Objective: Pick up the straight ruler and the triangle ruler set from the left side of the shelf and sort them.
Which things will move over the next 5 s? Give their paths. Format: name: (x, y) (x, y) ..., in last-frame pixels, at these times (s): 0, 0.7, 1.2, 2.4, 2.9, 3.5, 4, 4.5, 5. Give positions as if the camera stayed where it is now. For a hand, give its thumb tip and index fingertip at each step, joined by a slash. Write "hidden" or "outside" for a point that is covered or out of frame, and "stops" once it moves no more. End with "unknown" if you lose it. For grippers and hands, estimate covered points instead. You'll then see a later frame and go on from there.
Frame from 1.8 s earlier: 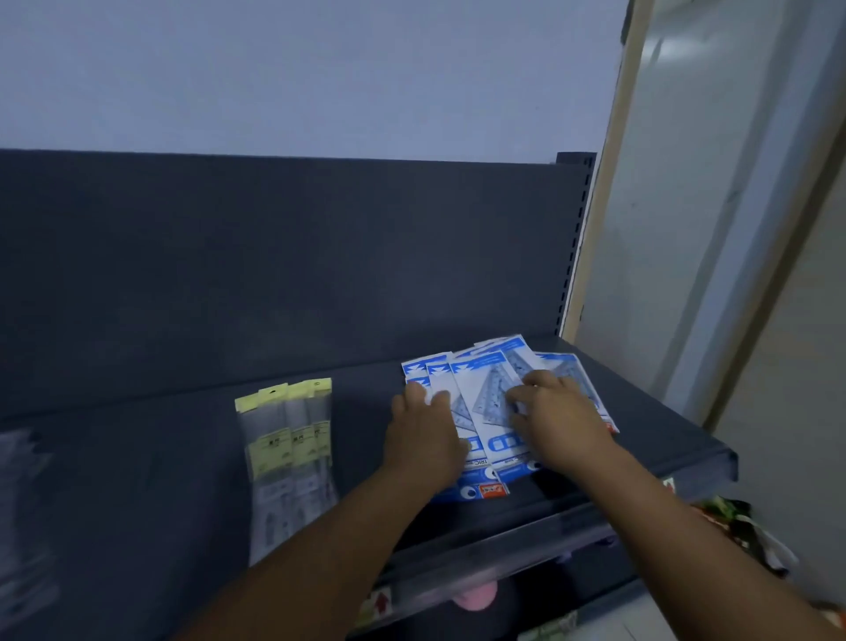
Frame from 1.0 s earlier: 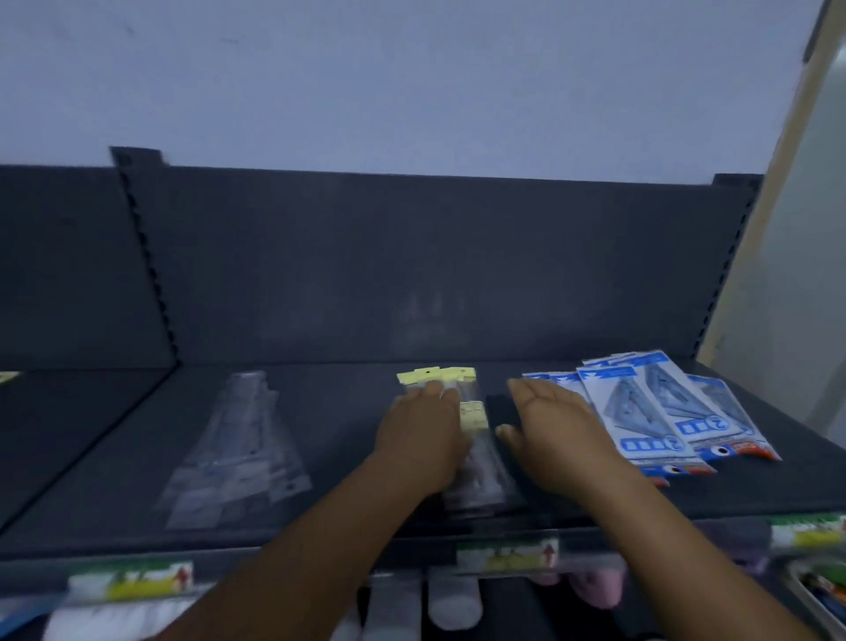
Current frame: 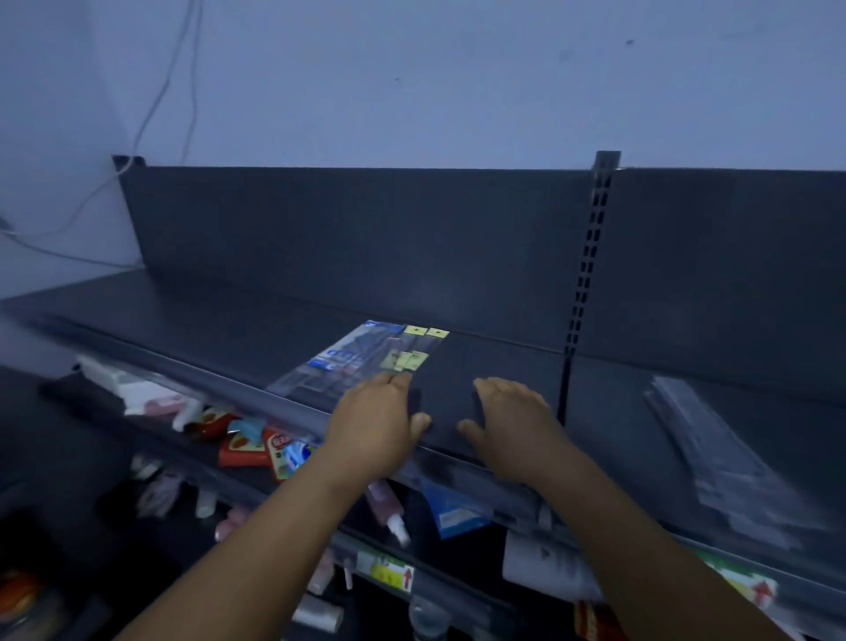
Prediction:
blue triangle ruler set pack: (352, 349) (352, 349) (356, 341) (381, 347) hidden hidden (383, 350) stops
yellow-tagged straight ruler: (393, 361) (393, 361) (370, 353) (363, 349) (367, 341) (377, 330) (399, 327) (456, 325) (590, 375)
small bunch of clear straight rulers: hidden hidden hidden (361, 363) (365, 358) (371, 347) (391, 345) (441, 345) (593, 388)
yellow-tagged straight ruler: (412, 362) (412, 362) (407, 346) (429, 368) stops
left hand: (427, 411)/(411, 371) (364, 358)/(342, 349) (352, 359)/(348, 333) (354, 357)/(355, 330) (360, 353)/(348, 324) (365, 342)/(366, 314) (385, 337)/(392, 320) (442, 334)/(452, 327) (580, 376)/(584, 367)
right hand: (455, 414)/(473, 371) (374, 376)/(394, 357) (348, 362)/(372, 347) (362, 362)/(374, 345) (346, 352)/(378, 335) (372, 348)/(375, 324) (391, 345)/(391, 324) (448, 341)/(446, 320) (622, 383)/(616, 379)

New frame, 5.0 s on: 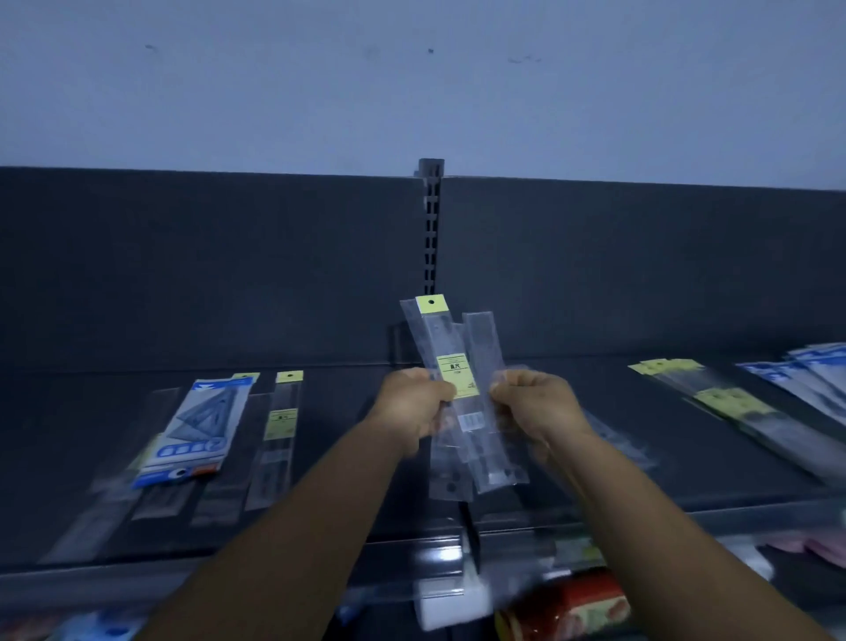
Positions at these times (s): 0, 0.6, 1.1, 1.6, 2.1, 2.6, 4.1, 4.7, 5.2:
blue triangle ruler set pack: (198, 430) (198, 430) (198, 430) (198, 430) (198, 430) (198, 430) (230, 412) (240, 416) (258, 385)
yellow-tagged straight ruler: (460, 389) (564, 383) (651, 388) (747, 414) (749, 413) (749, 413) hidden hidden hidden
small bunch of clear straight rulers: (468, 402) (543, 388) (602, 397) (717, 395) (625, 391) (558, 423) hidden hidden hidden
clear straight ruler in sleeve: (132, 447) (132, 447) (132, 447) (132, 447) (132, 447) (132, 447) hidden (189, 435) (185, 388)
stack of clear straight rulers: (615, 443) (615, 443) (615, 443) (615, 443) (615, 443) (550, 437) (587, 431) stops
left hand: (454, 393)/(456, 384) (562, 380)/(556, 373) (608, 377)/(606, 376) (722, 389)/(714, 385) (612, 386)/(615, 380) (548, 400)/(527, 400) (196, 438)/(180, 416) (199, 439)/(181, 415) (192, 392)/(190, 390)
right hand: (491, 390)/(484, 386) (565, 379)/(568, 392) (656, 386)/(656, 371) (754, 389)/(753, 391) (644, 397)/(636, 363) (588, 413)/(568, 406) (202, 448)/(236, 425) (258, 427)/(263, 403) (271, 400)/(257, 388)

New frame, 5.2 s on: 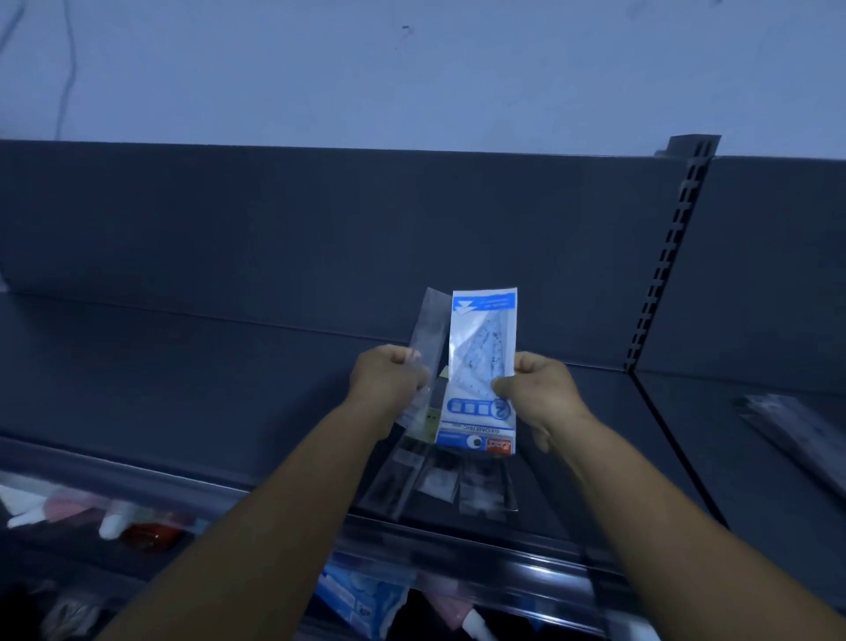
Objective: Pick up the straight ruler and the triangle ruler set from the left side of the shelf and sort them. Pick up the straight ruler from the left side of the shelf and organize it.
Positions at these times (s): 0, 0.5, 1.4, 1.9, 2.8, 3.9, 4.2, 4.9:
blue triangle ruler set pack: (480, 371) (737, 385) outside outside outside hidden hidden hidden
clear straight ruler in sleeve: (422, 363) (632, 395) outside outside hidden hidden hidden hidden
yellow-tagged straight ruler: hidden (423, 426) (423, 426) (423, 426) (423, 426) (423, 426) (423, 426) (460, 402)
left hand: (424, 368)/(423, 366) (623, 391)/(618, 374) outside outside outside (730, 541)/(680, 444) (533, 510)/(503, 441) (446, 420)/(440, 418)
right hand: (496, 389)/(489, 375) (721, 391)/(747, 358) outside outside outside (800, 548)/(768, 479) (598, 511)/(592, 443) (473, 447)/(472, 424)

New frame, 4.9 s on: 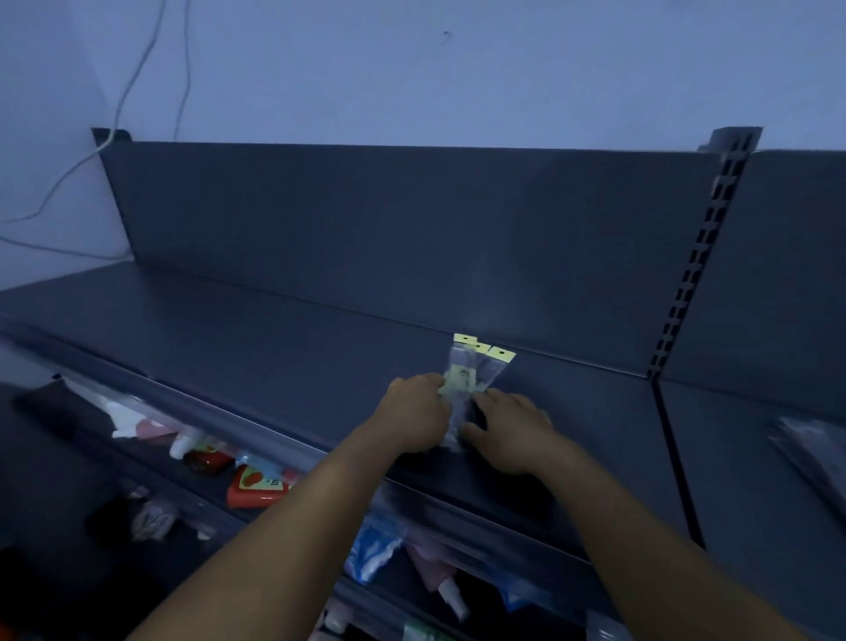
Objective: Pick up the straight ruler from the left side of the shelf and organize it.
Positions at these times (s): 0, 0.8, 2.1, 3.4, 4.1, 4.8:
yellow-tagged straight ruler: (459, 382) (465, 376) (420, 339) outside outside outside
yellow-tagged straight ruler: (480, 385) (484, 397) (449, 361) outside outside outside
yellow-tagged straight ruler: (469, 385) hidden (498, 392) outside hidden hidden
clear straight ruler in sleeve: hidden (470, 402) (429, 370) outside outside outside
left hand: (438, 394)/(437, 393) (457, 408)/(444, 388) (443, 392)/(436, 365) outside outside outside
right hand: (459, 422)/(467, 404) (470, 424)/(474, 412) (518, 429)/(530, 419) outside outside outside

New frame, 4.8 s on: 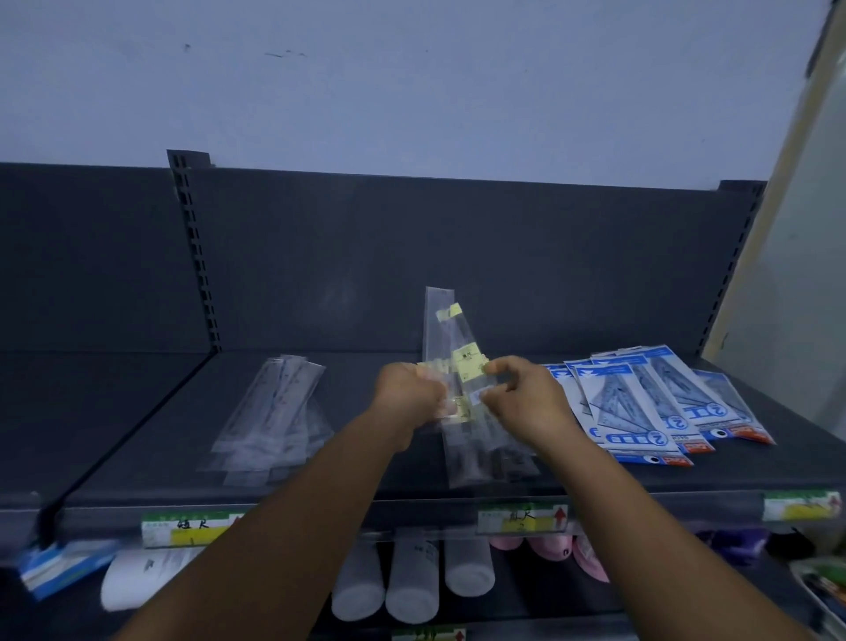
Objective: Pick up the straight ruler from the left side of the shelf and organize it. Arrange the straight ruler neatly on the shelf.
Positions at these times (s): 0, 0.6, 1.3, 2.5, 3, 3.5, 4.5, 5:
yellow-tagged straight ruler: (473, 373) (476, 416) stops
clear straight ruler in sleeve: (440, 363) (368, 371) (268, 413) hidden hidden hidden hidden hidden
stack of clear straight rulers: (272, 420) (272, 420) (284, 419) (278, 400) (280, 401) (269, 389) (272, 379) (285, 387)
left hand: (440, 395)/(446, 388) (366, 390)/(351, 353) (260, 402)/(244, 414) (254, 415)/(249, 384) (264, 407)/(262, 395) (257, 397)/(257, 381) (228, 373)/(250, 321) (250, 385)/(258, 369)
right hand: (485, 387)/(484, 368) (381, 376)/(372, 353) (280, 415)/(292, 410) (249, 424)/(276, 393) (260, 397)/(284, 392) (255, 387)/(253, 377) (259, 385)/(258, 364) (269, 381)/(282, 365)

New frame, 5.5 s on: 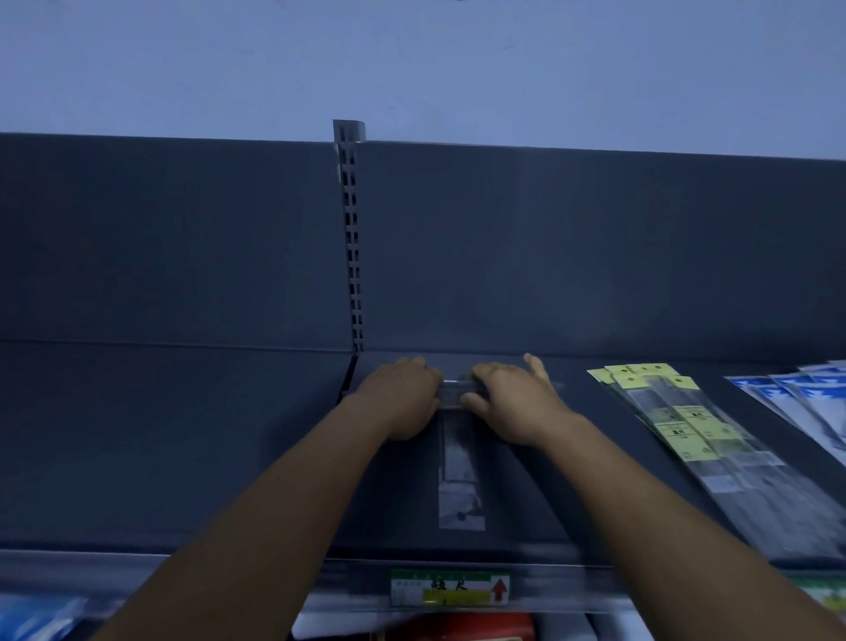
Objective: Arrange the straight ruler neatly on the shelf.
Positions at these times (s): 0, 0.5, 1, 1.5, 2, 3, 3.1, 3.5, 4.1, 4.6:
stack of clear straight rulers: (455, 393) (460, 391) (464, 393) (465, 408) (463, 423) (454, 410) (446, 406) (404, 382) (401, 404) (424, 400)
left hand: (441, 392)/(437, 376) (442, 394)/(439, 378) (452, 392)/(455, 373) (447, 415)/(456, 393) (434, 435)/(452, 403) (419, 422)/(441, 392) (414, 411)/(432, 391) (369, 413)/(365, 391) (395, 410)/(380, 402) (411, 432)/(420, 383)
right hand: (463, 391)/(470, 382) (471, 401)/(471, 389) (477, 398)/(475, 386) (478, 414)/(471, 372) (503, 391)/(503, 396) (472, 390)/(474, 406) (462, 393)/(461, 390) (463, 408)/(474, 381) (481, 435)/(486, 430) (512, 409)/(514, 399)

